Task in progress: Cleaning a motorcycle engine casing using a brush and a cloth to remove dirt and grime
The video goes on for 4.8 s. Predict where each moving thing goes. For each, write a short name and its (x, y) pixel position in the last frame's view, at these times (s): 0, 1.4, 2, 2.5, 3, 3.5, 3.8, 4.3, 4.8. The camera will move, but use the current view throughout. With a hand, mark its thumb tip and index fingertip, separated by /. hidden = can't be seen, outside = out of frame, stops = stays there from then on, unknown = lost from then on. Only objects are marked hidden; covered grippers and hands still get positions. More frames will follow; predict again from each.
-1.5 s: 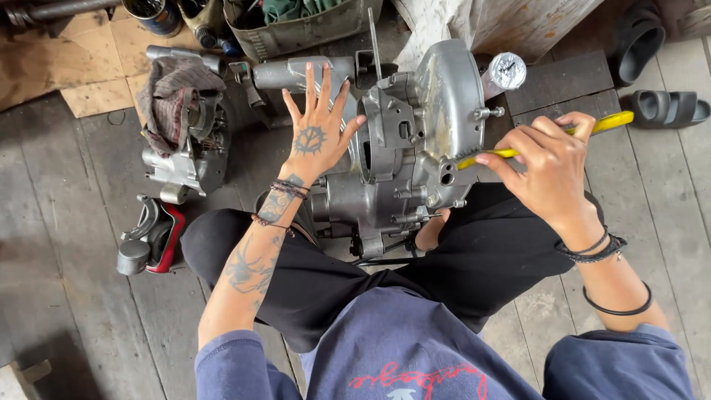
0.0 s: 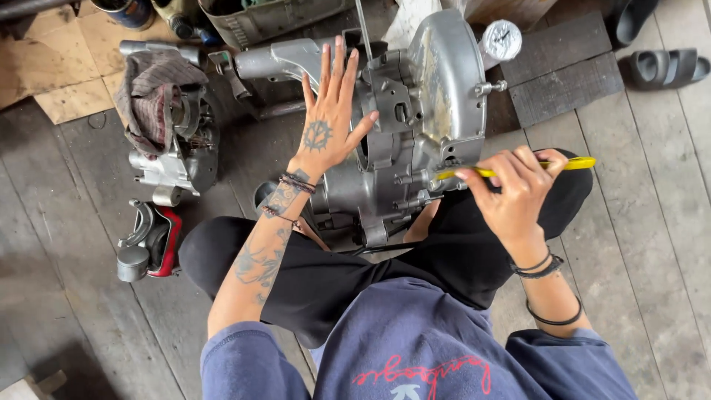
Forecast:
yellow-handled wire brush: (514, 169) (510, 154) (509, 166) (519, 165) (536, 157) (520, 172) (518, 163) (517, 155) (517, 177)
left hand: (380, 112)/(353, 55) (378, 111)/(361, 58) (379, 108)/(362, 55) (380, 111)/(362, 57) (379, 113)/(361, 60) (381, 111)/(367, 59) (382, 107)/(368, 55) (381, 110)/(364, 59) (381, 113)/(365, 61)
right hand: (456, 163)/(484, 176) (453, 146)/(480, 161) (450, 155)/(476, 173) (461, 153)/(490, 170) (474, 148)/(502, 168) (462, 159)/(489, 175) (458, 153)/(487, 171) (452, 148)/(482, 167) (454, 163)/(481, 182)

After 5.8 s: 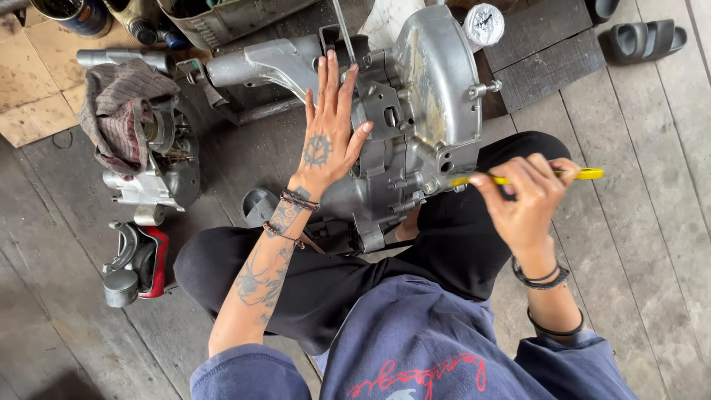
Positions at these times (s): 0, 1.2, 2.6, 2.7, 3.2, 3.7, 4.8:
yellow-handled wire brush: (526, 178) (563, 111) (550, 124) (557, 108) (494, 80) (444, 60) outside
left hand: (376, 119)/(355, 68) (376, 120)/(348, 66) (375, 118)/(344, 63) (376, 119)/(345, 64) (385, 122)/(351, 66) (372, 116)/(350, 69) (353, 89)/(338, 65)
right hand: (466, 168)/(491, 183) (478, 125)/(512, 127) (475, 127)/(507, 131) (472, 115)/(508, 120) (453, 108)/(461, 100) (443, 103)/(449, 107) (390, 29)/(394, 33)

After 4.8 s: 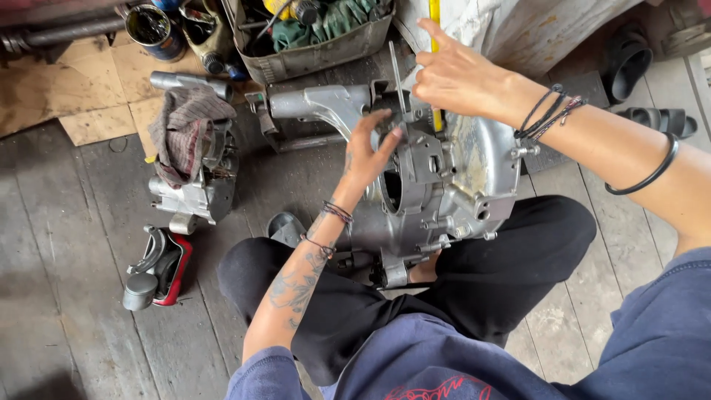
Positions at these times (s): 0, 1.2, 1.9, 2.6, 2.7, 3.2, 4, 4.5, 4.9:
yellow-handled wire brush: (437, 61) (439, 86) (359, 191) (368, 176) (366, 157) (356, 178) (355, 263) (350, 271) (381, 253)
large silver engine casing: (428, 178) (432, 183) (430, 202) (435, 195) (429, 192) (420, 175) (424, 175) stops
left hand: (400, 132)/(387, 111) (407, 120)/(415, 115) (387, 176)/(380, 167) (397, 164)/(390, 162) (395, 148)/(388, 144) (390, 177)/(380, 175) (369, 240)/(369, 230) (370, 252)/(371, 245) (401, 237)/(401, 235)
right hand: (439, 88)/(443, 91) (455, 101)/(444, 79) (522, 99)/(532, 76) (514, 108)/(513, 103) (511, 111)/(511, 106) (493, 126)/(496, 111) (498, 133)/(494, 108) (496, 134)/(489, 107) (506, 109)/(501, 105)

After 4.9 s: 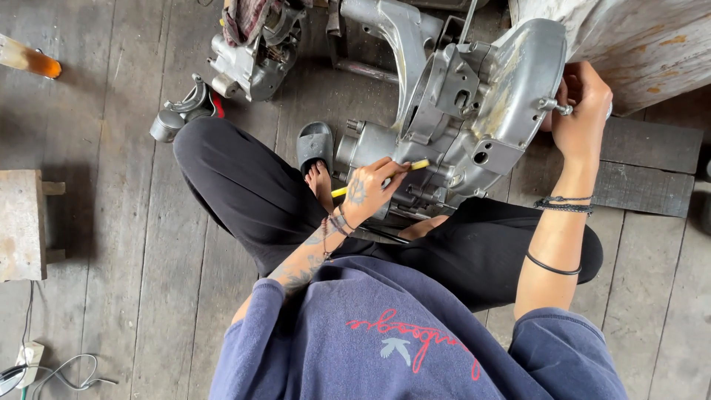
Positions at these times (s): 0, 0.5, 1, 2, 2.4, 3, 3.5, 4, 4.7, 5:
yellow-handled wire brush: (379, 179) (364, 183) (365, 174) (381, 179) (421, 187) (423, 174) (426, 155) (425, 164) (423, 157) (416, 160)
large silver engine casing: (453, 120) (455, 119) (455, 120) (455, 116) (455, 116) (453, 108) stops
left hand: (403, 172)/(404, 170) (388, 179)/(386, 180) (391, 180)/(391, 177) (398, 180)/(408, 171) (422, 182)/(413, 156) (421, 109)/(422, 61) (421, 114)/(446, 69) (420, 86)/(445, 65) (410, 94)/(443, 71) (415, 89)/(446, 72)
right hand: (561, 84)/(558, 77) (549, 107)/(552, 86) (544, 109)/(559, 82) (577, 126)/(577, 127) (413, 204)/(416, 192) (428, 168)/(421, 168) (425, 157)/(417, 158) (427, 162)/(415, 164) (424, 156)/(414, 157) (418, 156)/(408, 158)

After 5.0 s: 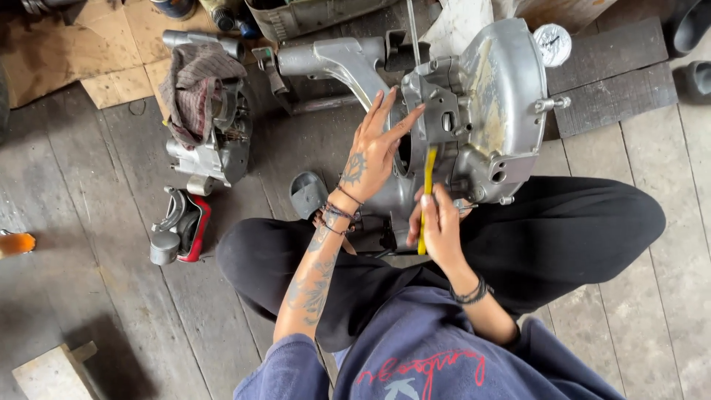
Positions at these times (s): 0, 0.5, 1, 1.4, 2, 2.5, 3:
left hand: (396, 130)/(424, 104) (397, 126)/(424, 100) (389, 128)/(416, 93) (387, 123)/(418, 95) (385, 124)/(418, 94) (384, 128)/(419, 95) (381, 131)/(419, 96)
right hand: (428, 195)/(417, 198) (427, 193)/(416, 198) (425, 189)/(416, 193) (428, 190)/(417, 196) (424, 199)/(413, 207) (425, 195)/(414, 203) (424, 205)/(414, 213)

